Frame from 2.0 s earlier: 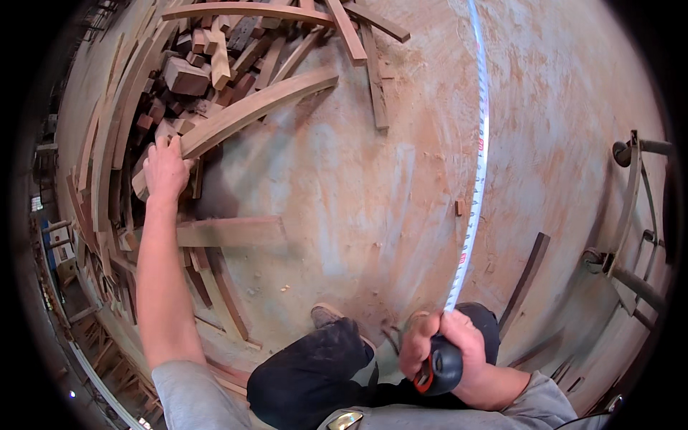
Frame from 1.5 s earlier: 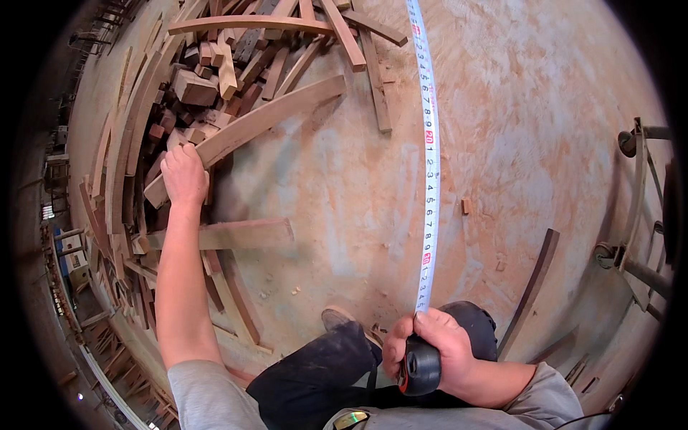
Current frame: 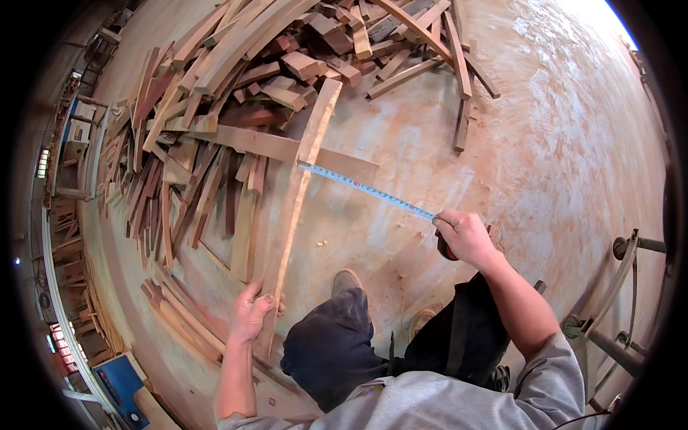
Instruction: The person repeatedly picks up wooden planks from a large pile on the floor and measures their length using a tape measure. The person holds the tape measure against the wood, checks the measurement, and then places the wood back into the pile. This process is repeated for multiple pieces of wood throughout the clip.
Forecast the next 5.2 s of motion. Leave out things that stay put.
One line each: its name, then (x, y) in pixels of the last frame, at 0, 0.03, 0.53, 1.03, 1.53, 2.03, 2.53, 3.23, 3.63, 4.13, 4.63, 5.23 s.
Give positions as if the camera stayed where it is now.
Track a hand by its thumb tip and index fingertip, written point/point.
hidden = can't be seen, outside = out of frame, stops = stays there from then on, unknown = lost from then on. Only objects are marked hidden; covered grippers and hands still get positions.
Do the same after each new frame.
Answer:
black and orange tape measure: (447, 243) (447, 242) (428, 229) (410, 225) (415, 224) (431, 219) (420, 234) (415, 246) (420, 242) (424, 250) (414, 256) (443, 259)
thick pale wooden plank: (298, 188) (297, 191) (284, 204) (258, 246) (229, 336) (216, 333) (220, 326) (244, 317) (235, 330) (188, 324) hidden hidden
left hand: (272, 295)/(267, 276) (271, 297)/(266, 277) (268, 307)/(270, 289) (262, 341)/(278, 328) (252, 368)/(267, 360) (206, 336)/(218, 328) (207, 336)/(222, 321) (263, 320)/(267, 316) (267, 342)/(262, 344) (231, 352)/(222, 351) (253, 273)/(238, 262) (213, 110)/(194, 106)
right hand: (439, 223)/(439, 225) (437, 221)/(438, 223) (417, 214)/(420, 214) (403, 204)/(401, 206) (402, 201)/(406, 209) (417, 197)/(422, 204) (408, 214)/(412, 222) (402, 224)/(407, 233) (408, 222)/(412, 229) (411, 232)/(416, 237) (405, 241)/(409, 245) (444, 237)/(439, 242)

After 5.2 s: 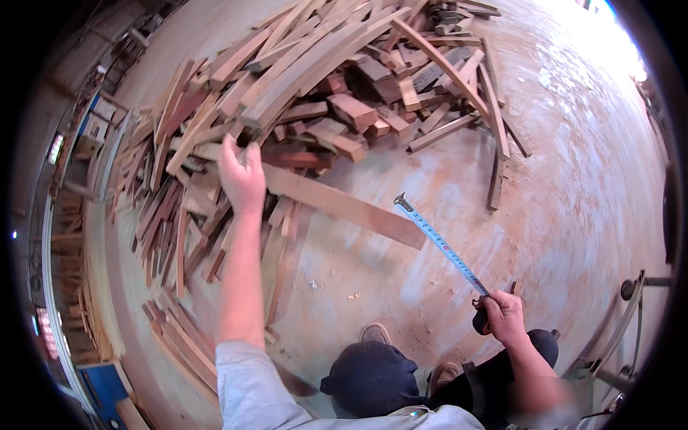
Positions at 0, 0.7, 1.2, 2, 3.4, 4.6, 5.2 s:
black and orange tape measure: (483, 319) (486, 321) (487, 303) (482, 282) (469, 279) (461, 291) (508, 305)
grey-brown wooden plank: (306, 67) (310, 68) (341, 189) (352, 228) (279, 321) hidden hidden
left hand: (257, 147)/(233, 137) (282, 146)/(269, 132) (323, 314)/(301, 285) (323, 348)/(307, 318) (301, 415)/(313, 395) (277, 301)/(255, 283) (310, 83)/(295, 60)
right hand: (485, 299)/(479, 304) (489, 304)/(485, 306) (486, 283)/(484, 286) (477, 264)/(478, 265) (466, 255)/(466, 261) (456, 273)/(456, 273) (511, 287)/(508, 290)

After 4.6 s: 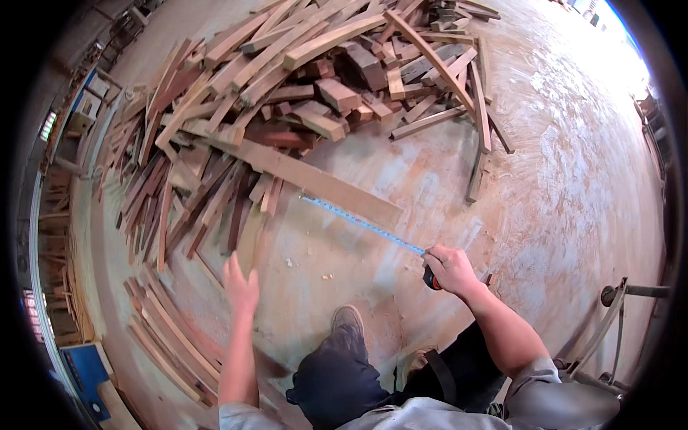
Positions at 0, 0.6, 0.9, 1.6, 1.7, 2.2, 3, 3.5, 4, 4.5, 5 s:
black and orange tape measure: (432, 276) (479, 294) (488, 306) (474, 292) (469, 292) (459, 287) (438, 274) (440, 268) (436, 259) (427, 261) (428, 264)
long light tan wooden plank: (333, 38) (346, 32) (348, 32) (317, 129) (315, 137) (318, 151) (347, 181) (356, 179) (239, 233) (155, 377) (147, 376)
left hand: (252, 275)/(232, 256) (301, 66)/(288, 43) (299, 64)/(291, 55) (265, 279)/(273, 261) (275, 272)/(285, 263) (285, 280)/(278, 255) (279, 336)/(261, 301) (286, 342)/(268, 307) (254, 374)/(270, 353) (218, 403)/(230, 390) (203, 404)/(198, 403)
right hand: (428, 258)/(428, 258) (483, 275)/(480, 278) (493, 289)/(490, 290) (478, 271)/(473, 275) (471, 272)/(467, 276) (458, 266)/(456, 269) (430, 255)/(432, 256) (434, 250)/(435, 252) (436, 235)/(433, 241) (419, 236)/(419, 248) (421, 240)/(422, 249)

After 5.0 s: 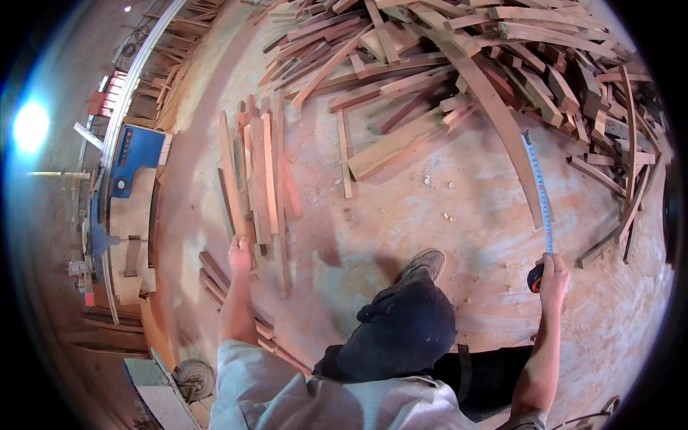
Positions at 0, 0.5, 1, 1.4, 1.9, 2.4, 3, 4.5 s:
black and orange tape measure: (536, 277) (540, 281) (551, 302) (554, 318) (555, 318) (555, 321) (553, 322) (540, 305)
long light tan wooden plank: (231, 177) (274, 161) stops
long pinkish-brown wooden plank: (568, 44) (568, 44) (568, 44) (590, 48) (590, 52) (505, 114) (513, 104) (503, 175)
left hand: (245, 237)/(240, 233) (247, 226)/(240, 228) (437, 87)/(423, 63) (516, 39)/(515, 22) (516, 56)/(504, 45) (390, 212)/(389, 205) (493, 136)/(479, 116) (420, 200)/(428, 232)
right hand: (549, 255)/(542, 262) (549, 264)/(545, 265) (564, 287)/(559, 288) (567, 307)/(564, 306) (568, 308)/(565, 307) (568, 308)/(565, 306) (568, 309)/(563, 310) (549, 290)/(545, 293)

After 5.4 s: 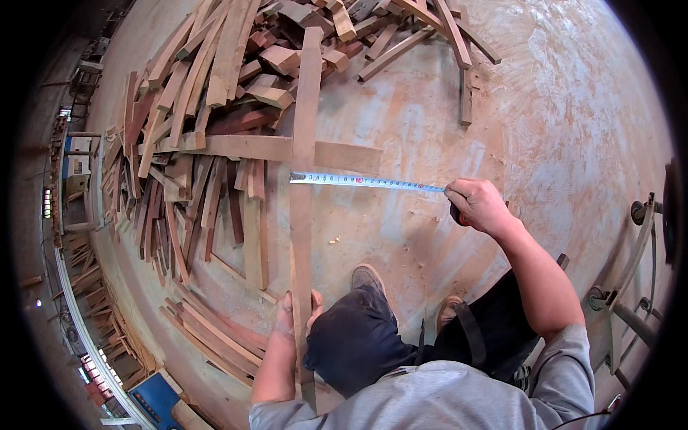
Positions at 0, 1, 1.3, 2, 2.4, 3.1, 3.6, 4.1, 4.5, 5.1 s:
black and orange tape measure: (458, 212) (460, 210) (459, 208) (452, 200) (437, 204) (452, 200) (493, 205) (493, 203) (470, 204) (478, 212)
long pinkish-brown wooden plank: (302, 204) (310, 200) (309, 198) (269, 223) (250, 294) hidden hidden hidden hidden hidden
narrow orange-tan wooden plank: (181, 143) (181, 143) (181, 143) (181, 143) (181, 143) (181, 143) (181, 143) (179, 166) (246, 237) (260, 229)
left hand: (281, 295)/(317, 303) (305, 280)/(308, 280) (305, 285)/(309, 284) (300, 322)/(278, 324) (303, 350)/(296, 355) (249, 286)/(227, 279) (213, 152)/(219, 157) (201, 165)/(209, 165) (324, 305)/(323, 305) (296, 251)/(286, 254)
right hand: (450, 194)/(451, 197) (452, 192)/(456, 196) (452, 190)/(454, 191) (443, 174)/(444, 179) (422, 180)/(427, 187) (445, 177)/(447, 178) (492, 180)/(491, 187) (494, 178)/(492, 189) (467, 179)/(471, 187) (475, 188)/(473, 193)

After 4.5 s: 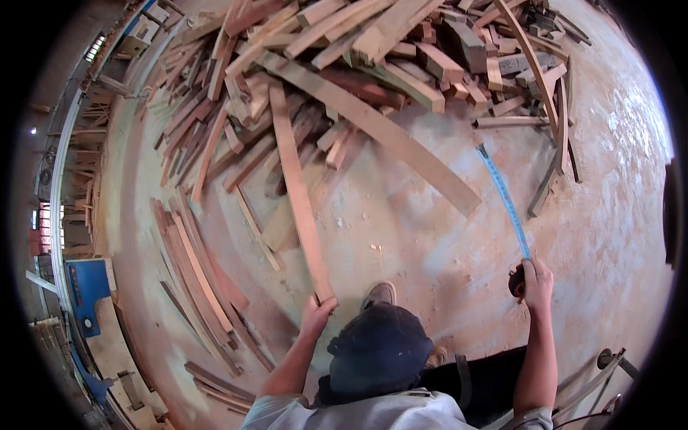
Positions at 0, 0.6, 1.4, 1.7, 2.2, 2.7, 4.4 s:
black and orange tape measure: (517, 282) (520, 291) (473, 299) (450, 299) (451, 289) (447, 285) (444, 275)
narrow orange-tan wooden plank: (298, 193) (311, 192) (298, 235) (295, 243) (309, 224) (305, 226) (258, 321)
left hand: (333, 299)/(329, 297) (330, 233)/(317, 230) (308, 304)/(293, 296) (310, 313)/(292, 300) (318, 310)/(297, 295) (315, 312)/(295, 297) (238, 326)/(266, 314)
right hand: (527, 262)/(524, 269) (529, 272)/(524, 275) (468, 281)/(469, 283) (440, 285)/(443, 285) (441, 272)/(442, 272) (438, 269)/(441, 268) (435, 255)/(435, 256)

